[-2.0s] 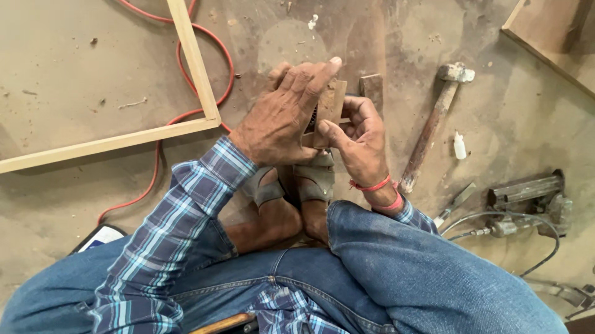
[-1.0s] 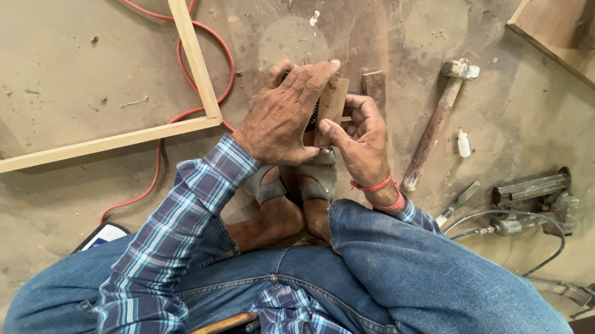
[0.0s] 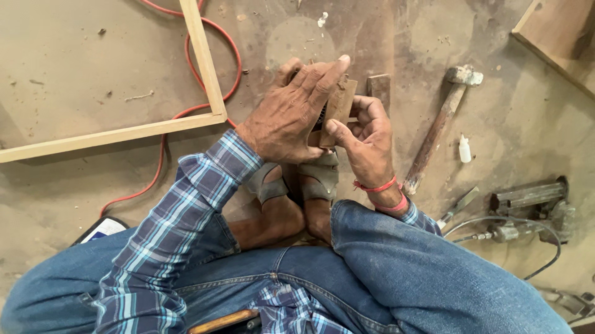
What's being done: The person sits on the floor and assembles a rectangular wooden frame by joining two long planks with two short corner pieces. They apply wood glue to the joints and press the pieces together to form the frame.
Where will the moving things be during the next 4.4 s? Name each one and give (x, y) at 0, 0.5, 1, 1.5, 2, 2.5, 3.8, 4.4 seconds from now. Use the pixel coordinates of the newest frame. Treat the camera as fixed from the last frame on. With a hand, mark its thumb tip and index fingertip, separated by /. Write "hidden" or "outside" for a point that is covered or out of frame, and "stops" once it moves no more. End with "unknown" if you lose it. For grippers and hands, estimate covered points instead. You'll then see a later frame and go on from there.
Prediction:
left hand: (328, 151)/(342, 59) (314, 162)/(322, 67) (327, 145)/(333, 61) (329, 146)/(336, 63) (329, 149)/(338, 64) (327, 153)/(334, 65) (328, 151)/(330, 67) (325, 105)/(313, 48)

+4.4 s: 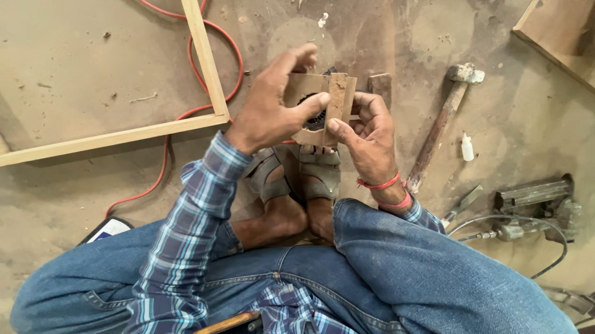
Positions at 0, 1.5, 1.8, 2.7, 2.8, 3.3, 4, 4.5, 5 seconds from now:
small white glue bottle: (467, 148) (496, 144) (496, 131) (459, 123) (449, 122) (450, 117) (460, 126) (488, 187) (515, 186)
left hand: (327, 104)/(315, 49) (347, 103)/(342, 78) (352, 103)/(349, 81) (351, 103)/(350, 80) (348, 103)/(345, 82) (344, 105)/(342, 82) (368, 87)/(358, 79) (437, 183)/(441, 170) (480, 174)/(468, 163)
right hand: (332, 121)/(345, 97) (485, 140)/(498, 136) (481, 131)/(496, 128) (451, 117)/(450, 118) (446, 112)/(450, 117) (445, 110)/(442, 114) (443, 138)/(449, 116) (448, 187)/(431, 168) (461, 181)/(457, 165)

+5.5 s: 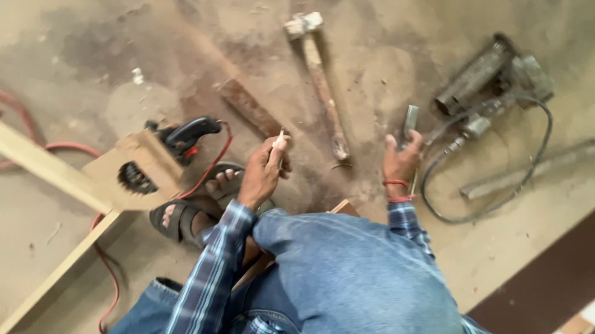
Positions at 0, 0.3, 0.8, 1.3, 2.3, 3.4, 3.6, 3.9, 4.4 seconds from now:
small white glue bottle: (278, 147) (269, 146) (267, 148) (260, 154) (248, 173) (262, 176) (271, 178) (286, 142) (258, 80)
chisel with white handle: (409, 130) (403, 140) (302, 162) (267, 169) (185, 181) (131, 173) stops
left hand: (283, 142)/(291, 141) (272, 139)/(273, 133) (266, 143)/(265, 141) (251, 143)/(252, 142) (226, 157)/(226, 155) (246, 177)/(231, 161) (257, 180)/(243, 166) (257, 181)/(245, 163) (245, 179)/(235, 165)
right hand: (386, 128)/(408, 121) (391, 132)/(406, 125) (309, 177)/(307, 157) (289, 183)/(288, 165) (254, 177)/(254, 168) (263, 185)/(265, 170) (263, 186)/(266, 174) (270, 148)/(274, 133) (230, 84)/(232, 64)

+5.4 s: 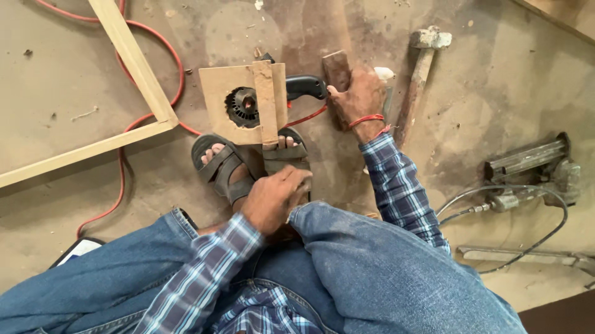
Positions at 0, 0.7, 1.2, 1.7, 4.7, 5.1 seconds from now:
dark brown rectangular block: (339, 83) (375, 59) (314, 35) (297, 38) hidden (299, 100)
power tool with wooden base plate and guide strip: (247, 103) (247, 103) (245, 104) (246, 105) (235, 116) (233, 115)
left hand: (306, 190)/(307, 177) (236, 130)/(209, 93) (251, 112)/(202, 52) (254, 117)/(201, 46) (248, 133)/(202, 83) (247, 132)/(203, 82)
right hand: (325, 87)/(351, 76) (352, 49)/(387, 26) outside outside unknown

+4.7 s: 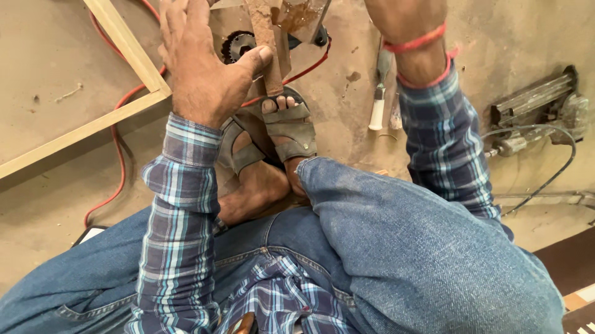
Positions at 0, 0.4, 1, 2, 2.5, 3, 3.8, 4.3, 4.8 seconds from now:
dark brown rectangular block: hidden (313, 11) outside (243, 27) (265, 24) (294, 26) outside outside outside
power tool with wooden base plate and guide strip: (244, 46) (241, 47) (241, 45) (244, 44) (244, 46) (242, 52) (236, 49) (235, 32) (246, 46)
left hand: (264, 56)/outside (263, 56)/outside (265, 51)/outside (268, 50)/outside (266, 50)/outside (264, 54)/(226, 4) (256, 56)/(230, 7) (255, 40)/outside (264, 53)/(239, 1)

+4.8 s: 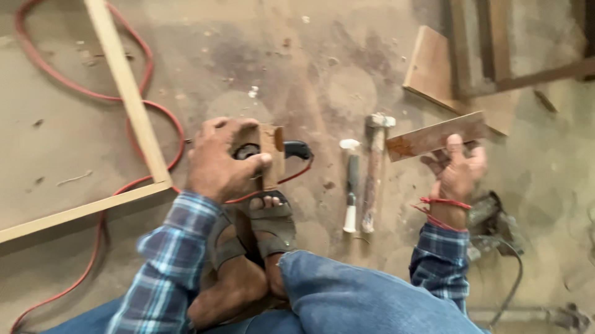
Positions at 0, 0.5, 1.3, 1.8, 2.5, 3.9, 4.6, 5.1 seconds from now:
small white glue bottle: (350, 145) (350, 145) (350, 145) (349, 147) (302, 175) (297, 183) (295, 176) (295, 182)
dark brown rectangular block: (436, 136) (414, 163) (412, 146) stops
power tool with wooden base plate and guide strip: (251, 155) (257, 155) (264, 155) (266, 154) (264, 153) (258, 154) stops
left hand: (265, 161)/(250, 125) (272, 160)/(257, 124) (278, 161)/(265, 126) (282, 160)/(267, 127) (280, 158)/(265, 126) (273, 159)/(260, 124) stops
right hand: (454, 132)/(460, 125) (422, 149)/(420, 146) (383, 145)/(388, 131) (352, 137)/(361, 132) (320, 179)/(327, 158) (318, 187)/(319, 171) (316, 179)/(317, 164) (316, 186)/(316, 171)

